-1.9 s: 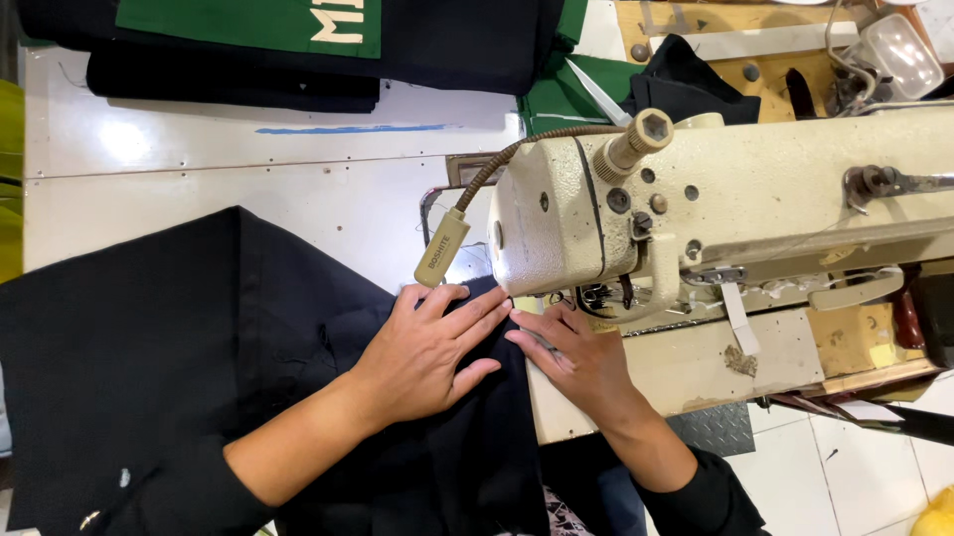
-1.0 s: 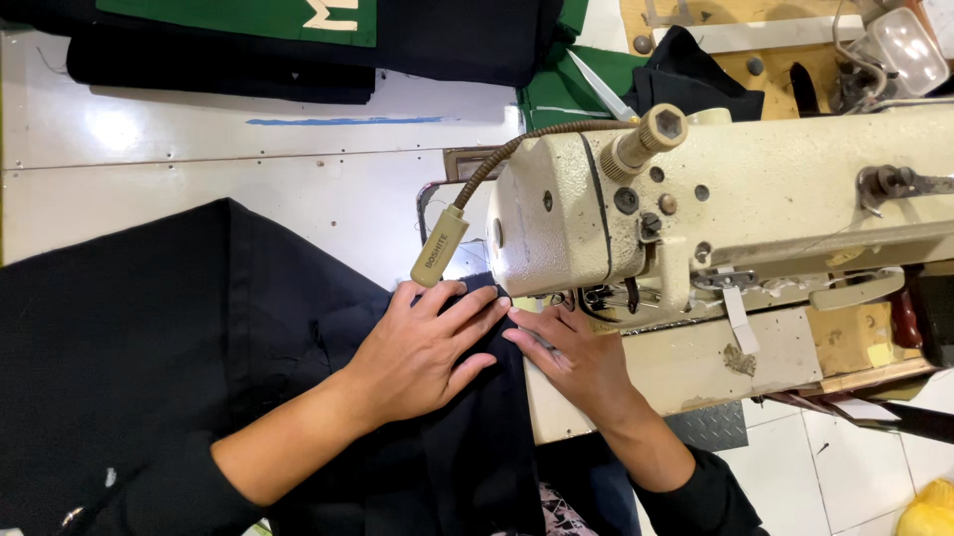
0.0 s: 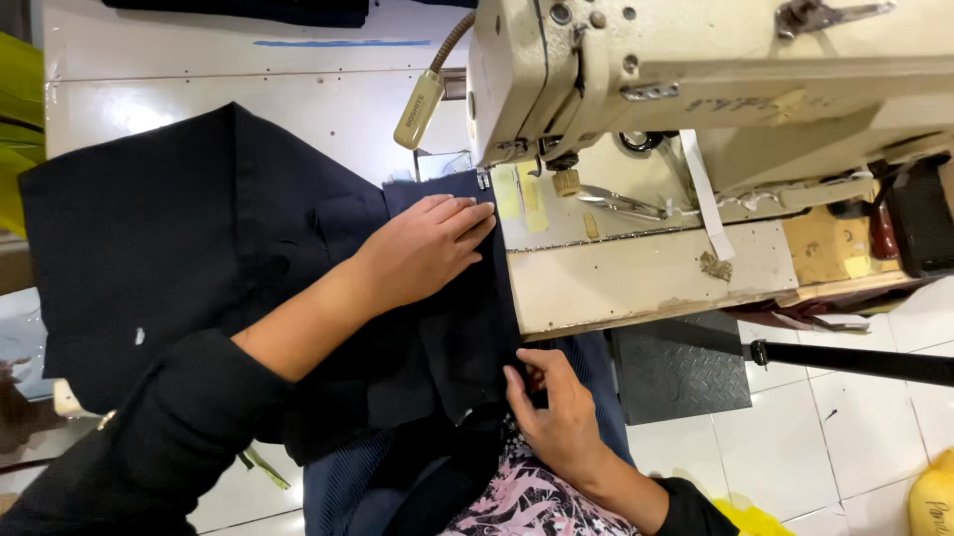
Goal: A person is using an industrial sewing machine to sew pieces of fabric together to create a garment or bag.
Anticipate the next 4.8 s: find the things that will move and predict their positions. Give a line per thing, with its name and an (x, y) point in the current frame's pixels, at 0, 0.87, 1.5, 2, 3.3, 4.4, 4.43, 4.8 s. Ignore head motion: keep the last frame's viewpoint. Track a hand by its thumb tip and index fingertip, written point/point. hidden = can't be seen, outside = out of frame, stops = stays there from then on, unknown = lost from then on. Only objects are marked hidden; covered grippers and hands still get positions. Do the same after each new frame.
dark navy fabric garment: (268, 275) (272, 276) (271, 273) (269, 261) (260, 222) (248, 186) (249, 185) (239, 186)
left hand: (481, 261)/(495, 220) (494, 290)/(513, 266) (479, 263)/(485, 229) (464, 257)/(495, 224) (487, 280)/(499, 251) (467, 232)/(486, 204) (467, 230)/(485, 203) (472, 229)/(482, 214)
right hand: (510, 374)/(520, 357) (525, 366)/(536, 359) (534, 381)/(524, 370) (526, 391)/(509, 377) (513, 326)/(496, 319) (518, 272)/(496, 263) (517, 270)/(495, 260) (505, 249)/(489, 242)

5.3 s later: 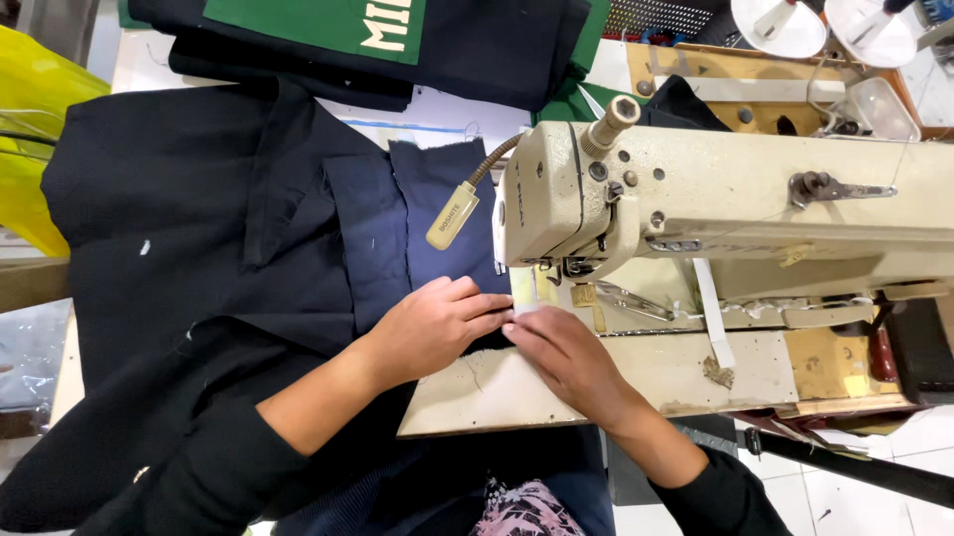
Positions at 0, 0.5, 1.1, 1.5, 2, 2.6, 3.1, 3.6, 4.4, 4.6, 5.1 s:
dark navy fabric garment: (268, 268) (266, 262) (259, 259) (255, 263) (262, 263) (259, 263) (258, 262) (265, 255) (266, 253) (264, 247) (258, 230)
left hand: (490, 324)/(501, 317) (494, 341)/(499, 329) (476, 355)/(503, 338) (475, 354)/(500, 341) (497, 333)/(486, 335) (486, 362)/(511, 325) (486, 359)/(507, 321) (481, 369)/(499, 334) (468, 357)/(498, 342) (469, 343)/(497, 326) (469, 305)/(486, 293)
right hand: (516, 343)/(502, 333) (521, 360)/(507, 335) (526, 358)/(508, 340) (510, 353)/(502, 346) (505, 350)/(509, 337) (519, 356)/(508, 337) (516, 355)/(505, 339) (526, 361)/(506, 340) (515, 356)/(509, 339) (514, 341)/(506, 324) (520, 321)/(507, 306)

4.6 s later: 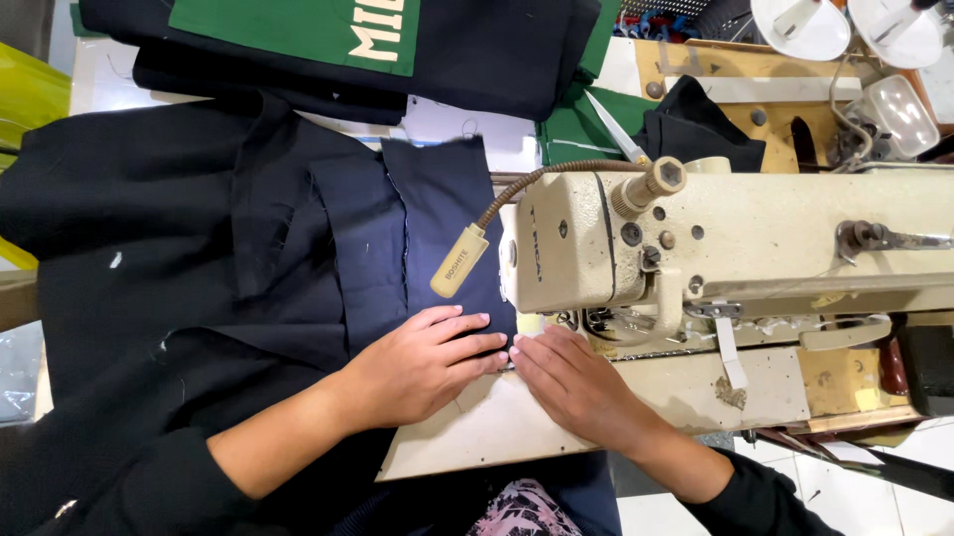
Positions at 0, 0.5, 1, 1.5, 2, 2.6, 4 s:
dark navy fabric garment: (250, 286) (243, 265) (236, 275) (220, 280) (203, 297) (140, 319) (136, 353)
metal thread snips: (632, 325) (632, 325) (632, 325) (632, 325) (632, 325) (632, 325) (446, 292)
left hand: (476, 379)/(505, 359) (475, 339)/(492, 324) (465, 302)/(488, 297) (480, 258)/(491, 254) (486, 239)/(481, 235) (402, 252)/(391, 245) (403, 287)/(402, 270)
right hand: (523, 373)/(514, 355) (528, 349)/(514, 332) (510, 341)/(499, 311) (637, 342)/(644, 309) outside outside (444, 311)/(453, 283)

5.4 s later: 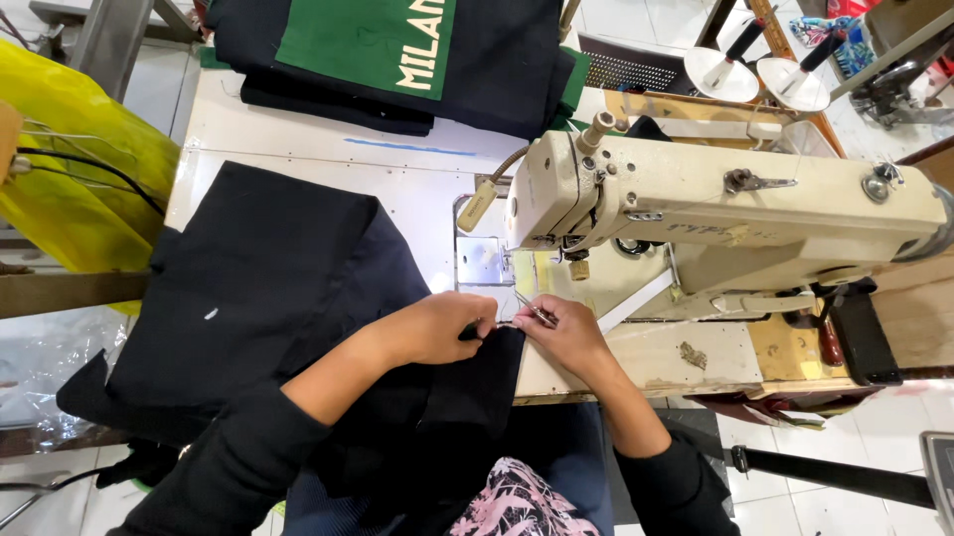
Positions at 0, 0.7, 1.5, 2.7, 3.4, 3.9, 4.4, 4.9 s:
dark navy fabric garment: (298, 313) (302, 312) (285, 317) (287, 323) (305, 368) (311, 383) (306, 398) outside
metal thread snips: (534, 311) (571, 340) (623, 340) (664, 309) (664, 309) (664, 309) (664, 309) hidden
left hand: (475, 343)/(484, 337) (499, 329)/(521, 318) (458, 271)/(433, 271) (421, 222)/(402, 196) (325, 322)/(309, 278) (352, 369)/(329, 344) (357, 262)/(367, 225) outside
right hand: (517, 321)/(522, 316) (555, 337)/(550, 321) (611, 347)/(617, 323) (490, 358)/(503, 307) (513, 343)/(500, 321) (511, 341)/(500, 309) (440, 316)/(439, 325) (191, 260)/(140, 304)

